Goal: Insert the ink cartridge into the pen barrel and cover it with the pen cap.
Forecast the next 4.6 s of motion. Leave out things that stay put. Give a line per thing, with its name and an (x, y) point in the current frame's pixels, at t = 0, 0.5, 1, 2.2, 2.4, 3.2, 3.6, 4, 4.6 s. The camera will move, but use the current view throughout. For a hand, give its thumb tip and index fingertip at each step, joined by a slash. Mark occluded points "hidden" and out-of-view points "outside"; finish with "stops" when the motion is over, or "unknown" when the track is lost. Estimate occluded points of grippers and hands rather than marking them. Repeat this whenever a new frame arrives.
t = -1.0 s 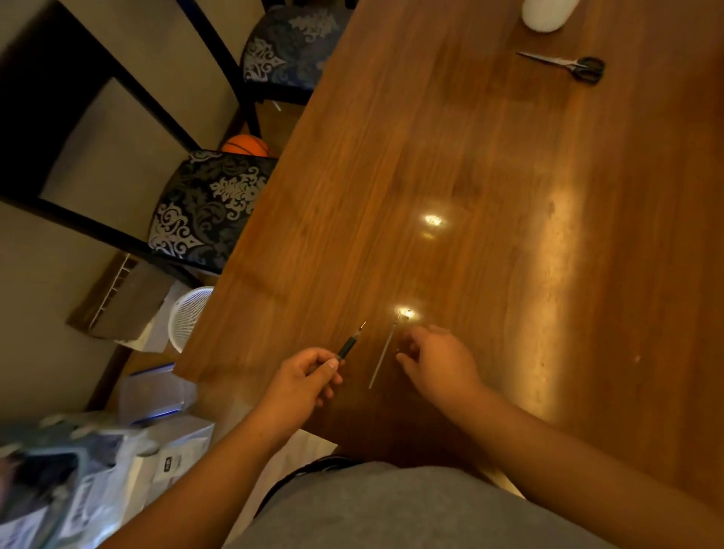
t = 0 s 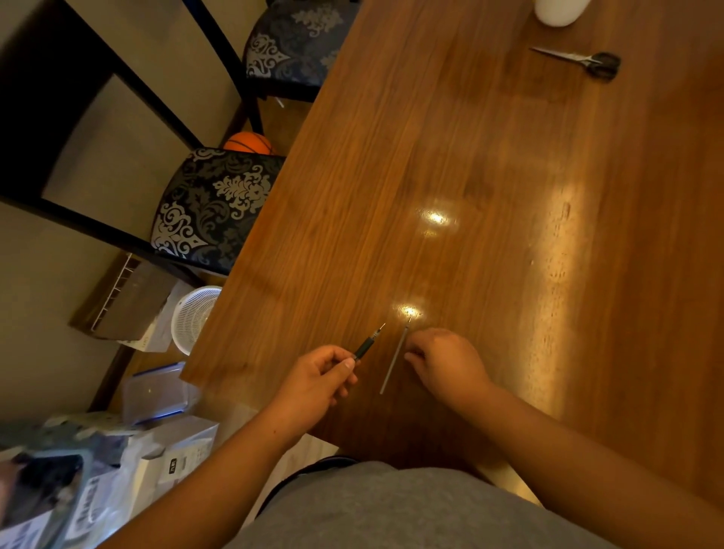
pen barrel with black grip: (363, 349) (448, 358) (553, 394) (617, 400) (617, 402) (610, 404) (608, 407) (611, 411) (557, 391)
silver cone pen tip: hidden (496, 342) (599, 392) (696, 395) (687, 394) (667, 393) (665, 396) (670, 399) (599, 375)
left hand: (348, 360)/(361, 364) (432, 364)/(445, 366) (533, 401)/(542, 399) (596, 404)/(613, 418) (595, 407)/(609, 418) (589, 410)/(603, 427) (586, 413)/(602, 429) (591, 420)/(605, 435) (542, 401)/(548, 408)
right hand: (406, 351)/(406, 349) (491, 346)/(491, 339) (586, 391)/(597, 392) (685, 401)/(668, 398) (667, 392)/(664, 392) (654, 396)/(643, 388) (651, 399)/(640, 398) (651, 400)/(651, 405) (582, 380)/(583, 380)

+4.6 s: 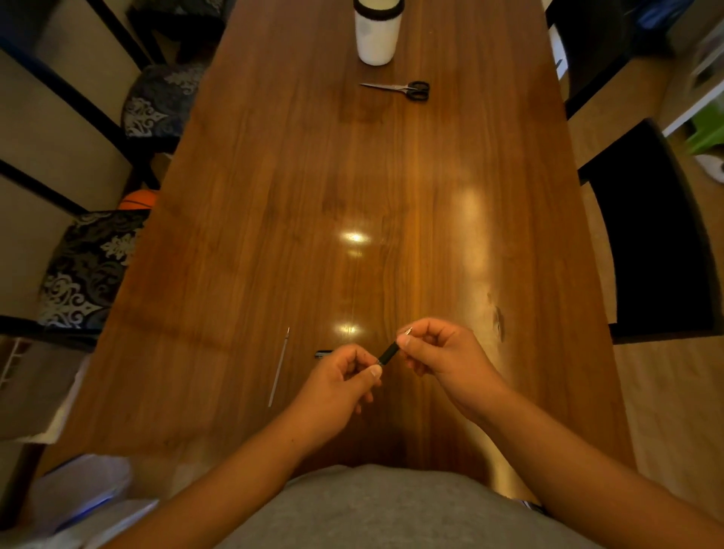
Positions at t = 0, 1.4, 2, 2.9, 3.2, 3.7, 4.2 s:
pen barrel with black grip: (386, 355) (324, 353) (420, 359) (416, 351) (402, 355) (377, 343) (358, 357)
silver cone pen tip: (407, 333) (341, 333) (439, 343) hidden hidden hidden hidden
pen cap with black clip: (324, 354) (371, 345) (464, 325) (439, 327) (427, 320) (393, 322) (374, 344)
left hand: (377, 368)/(378, 371) (318, 367)/(319, 366) (409, 374)/(411, 371) (407, 363)/(420, 368) (402, 356)/(411, 363) (368, 358)/(374, 354) (351, 362)/(350, 364)
right hand: (397, 340)/(397, 340) (374, 353)/(367, 337) (461, 326)/(466, 312) (435, 327)/(443, 314) (426, 321)/(429, 307) (419, 369)/(430, 333) (442, 407)/(456, 361)

